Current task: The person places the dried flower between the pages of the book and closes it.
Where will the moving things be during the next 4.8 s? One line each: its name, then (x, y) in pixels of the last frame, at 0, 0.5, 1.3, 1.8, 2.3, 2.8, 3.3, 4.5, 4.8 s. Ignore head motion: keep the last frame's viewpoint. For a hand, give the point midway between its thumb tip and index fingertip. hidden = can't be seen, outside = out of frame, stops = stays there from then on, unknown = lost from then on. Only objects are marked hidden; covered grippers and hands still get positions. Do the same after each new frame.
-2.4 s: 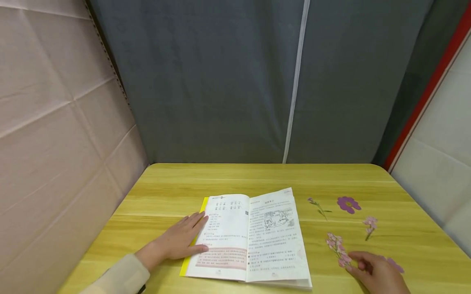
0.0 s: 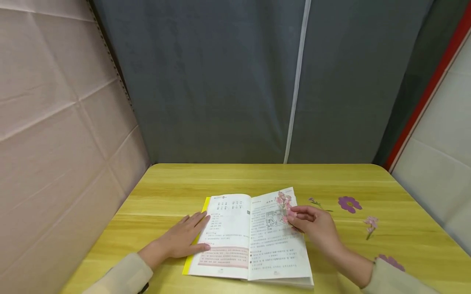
dried sprig with many pink blossoms: (288, 211) (268, 221) (260, 232) stops
right hand: (290, 214) (271, 227) (263, 238) (262, 238) (272, 230) (280, 208) (283, 208) (284, 209) (284, 200)

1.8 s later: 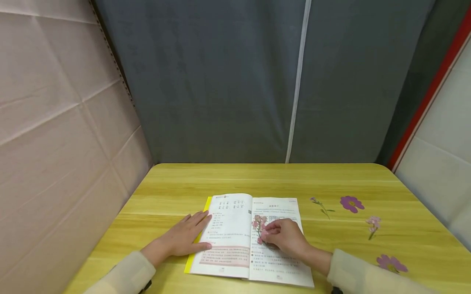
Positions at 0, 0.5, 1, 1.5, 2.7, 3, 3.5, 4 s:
right hand: (263, 237) (273, 229) (282, 207) (284, 208) (285, 208) (285, 200) (291, 184) (273, 201)

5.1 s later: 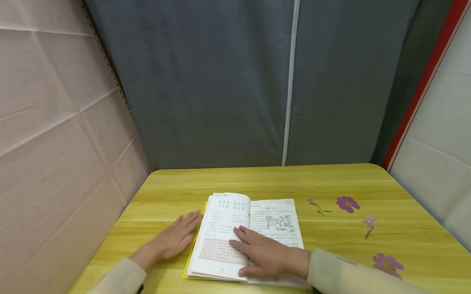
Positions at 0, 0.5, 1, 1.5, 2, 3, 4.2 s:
left hand: (196, 226) (212, 228) (215, 233) stops
right hand: (233, 259) (229, 264) (228, 268) (234, 262) (277, 255) (390, 255) (390, 261)

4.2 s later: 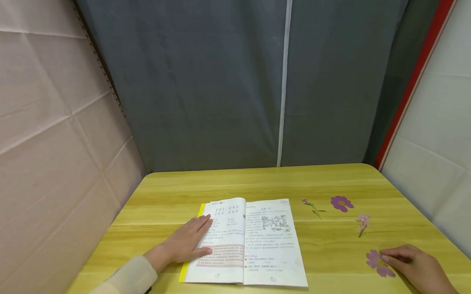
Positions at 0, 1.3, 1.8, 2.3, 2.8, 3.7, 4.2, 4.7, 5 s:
light purple pressed cosmos flower: (381, 263) (317, 221) (281, 220) (264, 226) (259, 232) (256, 236) stops
right hand: (382, 258) (322, 220) (284, 218) (267, 225) (261, 231) (259, 232) (267, 212) (276, 208) (277, 209)

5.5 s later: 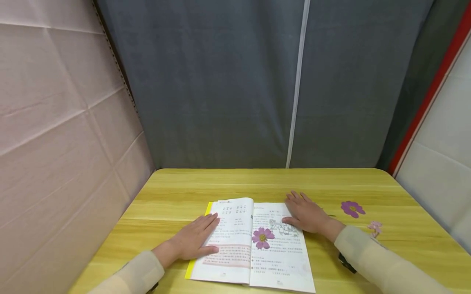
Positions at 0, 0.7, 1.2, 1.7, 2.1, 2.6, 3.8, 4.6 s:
right hand: (285, 212) (292, 191) (288, 197) (259, 218) (238, 247) (231, 262) (226, 270) (278, 231)

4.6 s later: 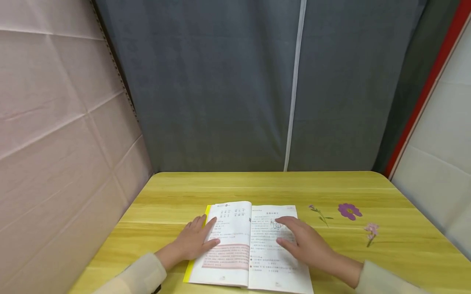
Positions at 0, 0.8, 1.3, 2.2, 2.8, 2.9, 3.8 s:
small pink dried flower with stem: (372, 234) (371, 234) (371, 234) (374, 236) (351, 215) (343, 216) (279, 222)
right hand: (276, 232) (358, 227) (378, 231) (375, 232) (355, 218) (346, 214) (282, 220)

